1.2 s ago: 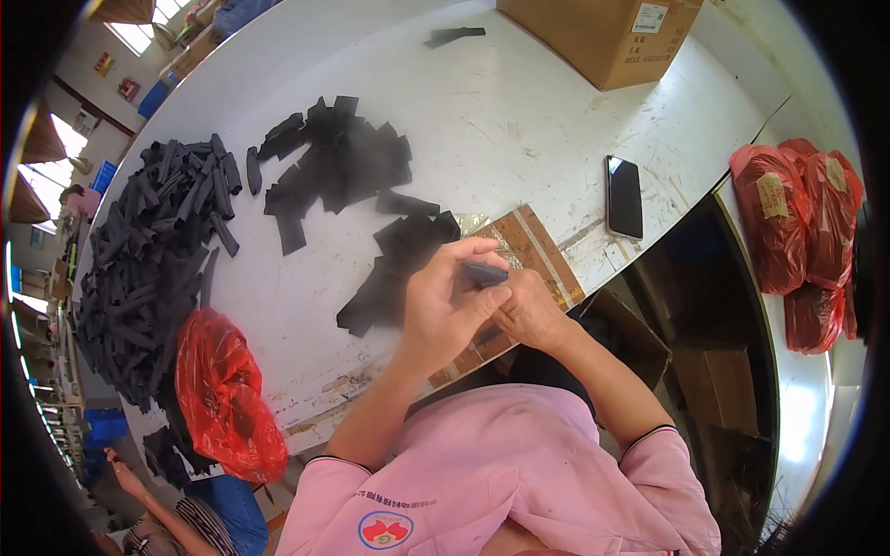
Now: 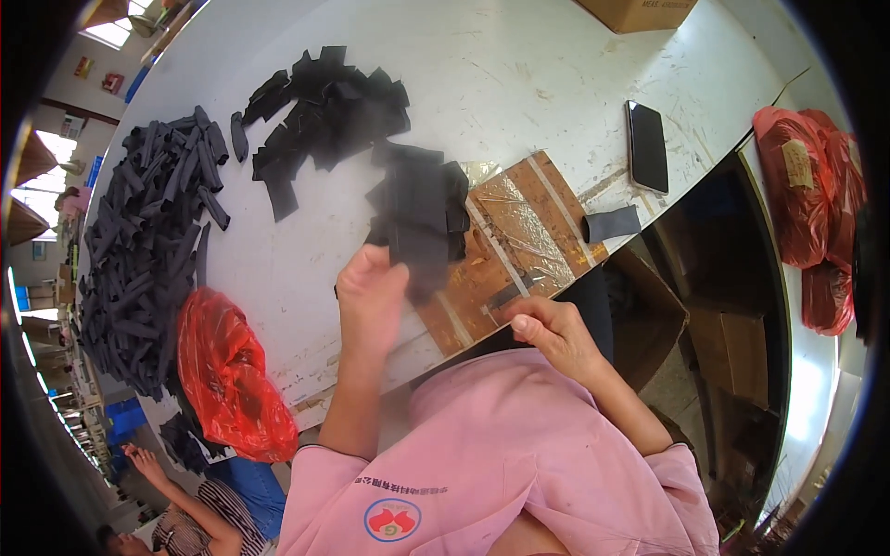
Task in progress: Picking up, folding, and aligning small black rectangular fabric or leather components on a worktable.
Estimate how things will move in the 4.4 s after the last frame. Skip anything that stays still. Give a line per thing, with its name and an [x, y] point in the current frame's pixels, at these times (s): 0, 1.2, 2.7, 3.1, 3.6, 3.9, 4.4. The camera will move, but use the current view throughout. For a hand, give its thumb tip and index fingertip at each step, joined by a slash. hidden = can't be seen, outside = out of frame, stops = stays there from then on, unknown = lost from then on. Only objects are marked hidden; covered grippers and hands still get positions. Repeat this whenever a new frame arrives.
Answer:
small dark fabric piece: [417, 222] [469, 359] [489, 339] [509, 351] [534, 328] [565, 307] [547, 300]
left hand: [406, 271]/[401, 266] [450, 352]/[455, 345] [462, 359]/[457, 353] [489, 374]/[481, 366] [518, 343]/[515, 335] [551, 318]/[546, 311] [541, 304]/[541, 292]
right hand: [519, 318]/[515, 317] [485, 358]/[494, 347] [555, 299]/[564, 309] [569, 266]/[571, 270] [600, 271]/[598, 275] [563, 337]/[572, 313] [550, 310]/[553, 305]

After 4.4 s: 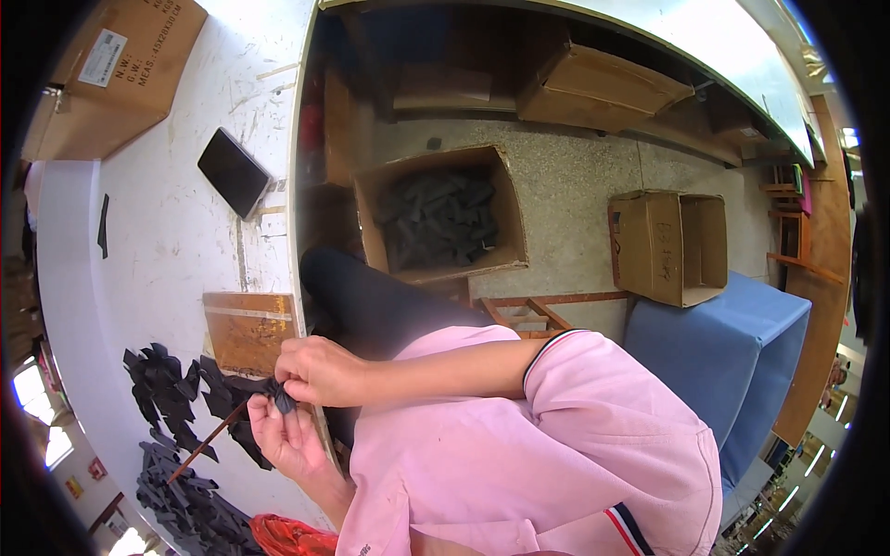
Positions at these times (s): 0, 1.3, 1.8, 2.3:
small dark fabric piece: [280, 395] [203, 514] [195, 440] [227, 424]
left hand: [271, 409]/[264, 403] [192, 520]/[177, 515] [195, 446]/[177, 444] [220, 436]/[209, 419]
right hand: [297, 389]/[295, 383] [182, 483]/[195, 476] [185, 430]/[206, 430] [215, 411]/[231, 410]

